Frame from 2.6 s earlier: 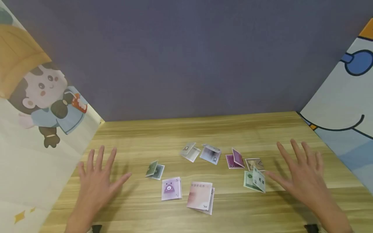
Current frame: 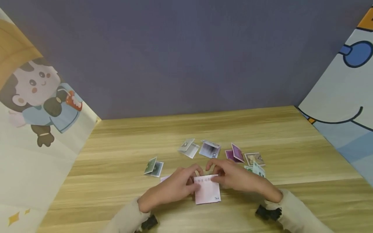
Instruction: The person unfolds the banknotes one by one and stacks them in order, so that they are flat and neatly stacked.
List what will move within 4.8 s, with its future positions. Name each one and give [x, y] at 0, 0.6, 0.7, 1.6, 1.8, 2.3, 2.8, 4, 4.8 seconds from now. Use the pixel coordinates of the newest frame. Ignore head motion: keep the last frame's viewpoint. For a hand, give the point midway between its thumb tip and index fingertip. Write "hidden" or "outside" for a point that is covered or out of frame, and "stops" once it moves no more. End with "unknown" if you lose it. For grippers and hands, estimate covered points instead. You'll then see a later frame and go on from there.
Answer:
pink 100 banknote: [207, 190] [205, 173] [206, 168] [205, 171] [205, 169] [205, 162] [201, 166] [210, 178] [212, 176]
left hand: [203, 183] [196, 163] [193, 161] [203, 162] [203, 161] [203, 158] [201, 159] [197, 167] [190, 180]
right hand: [212, 178] [217, 168] [217, 167] [215, 169] [212, 159] [211, 156] [208, 157] [229, 163] [229, 166]

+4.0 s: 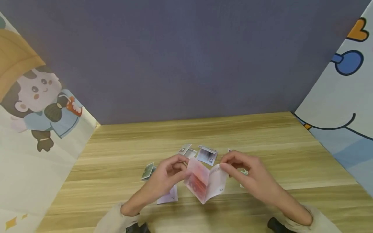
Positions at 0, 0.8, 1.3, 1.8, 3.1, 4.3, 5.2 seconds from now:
pink 100 banknote: [206, 182] [208, 181] [208, 191] stops
left hand: [193, 171] [186, 184] [186, 196] [187, 199] [191, 192] [207, 171] [204, 178]
right hand: [224, 167] [225, 170] [223, 179] [224, 184] [225, 180] [214, 162] [213, 156]

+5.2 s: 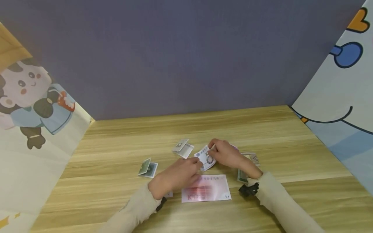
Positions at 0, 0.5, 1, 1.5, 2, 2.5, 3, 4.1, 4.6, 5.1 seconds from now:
blue 10 banknote: [205, 158] [203, 150] [204, 165] [206, 167] [205, 169] [205, 162] [200, 172] [204, 190] stops
left hand: [202, 173] [196, 144] [196, 157] [197, 161] [198, 157] [189, 162] [186, 167] [192, 184] [192, 178] [190, 181]
right hand: [210, 152] [211, 145] [209, 152] [203, 159] [203, 164] [218, 153] [225, 167] [225, 186] [224, 182] [223, 182]

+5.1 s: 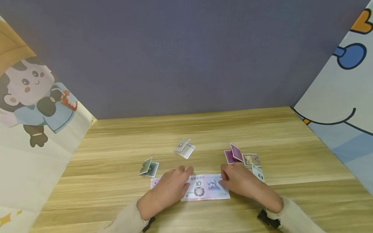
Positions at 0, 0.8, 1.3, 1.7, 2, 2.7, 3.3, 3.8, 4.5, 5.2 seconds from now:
light purple 5 banknote: [154, 183] [154, 183] [154, 183] [154, 183] [154, 183] [154, 183] [156, 190] [157, 193] [159, 200] [162, 192]
left hand: [191, 181] [197, 196] [198, 193] [186, 170] [180, 160] [163, 172] [155, 183] [156, 190] [159, 190] [159, 186]
right hand: [225, 183] [224, 184] [229, 169] [241, 157] [244, 155] [204, 178] [166, 183] [169, 189] [166, 190] [166, 177]

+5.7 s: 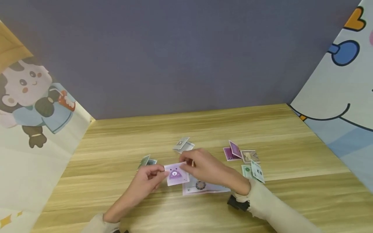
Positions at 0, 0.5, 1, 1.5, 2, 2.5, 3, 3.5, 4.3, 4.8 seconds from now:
light purple 5 banknote: [177, 173] [197, 170] [206, 176] [197, 169] [198, 160] [205, 164] [207, 176] [206, 181] stops
left hand: [169, 179] [190, 169] [206, 169] [204, 169] [196, 157] [184, 161] [188, 174] [188, 180] [192, 179] [192, 178]
right hand: [181, 167] [203, 164] [205, 167] [206, 162] [213, 156] [220, 156] [220, 169] stops

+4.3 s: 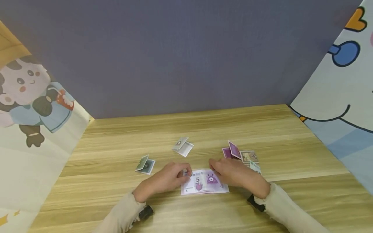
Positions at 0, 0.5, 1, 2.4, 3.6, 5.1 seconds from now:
green 2 banknote: [255, 168] [255, 168] hidden [252, 176] [239, 173] [205, 171]
left hand: [191, 180] [190, 179] [191, 178] [241, 186] [234, 160] [191, 163]
right hand: [215, 172] [218, 172] [218, 173] [254, 175] [243, 173] [213, 168]

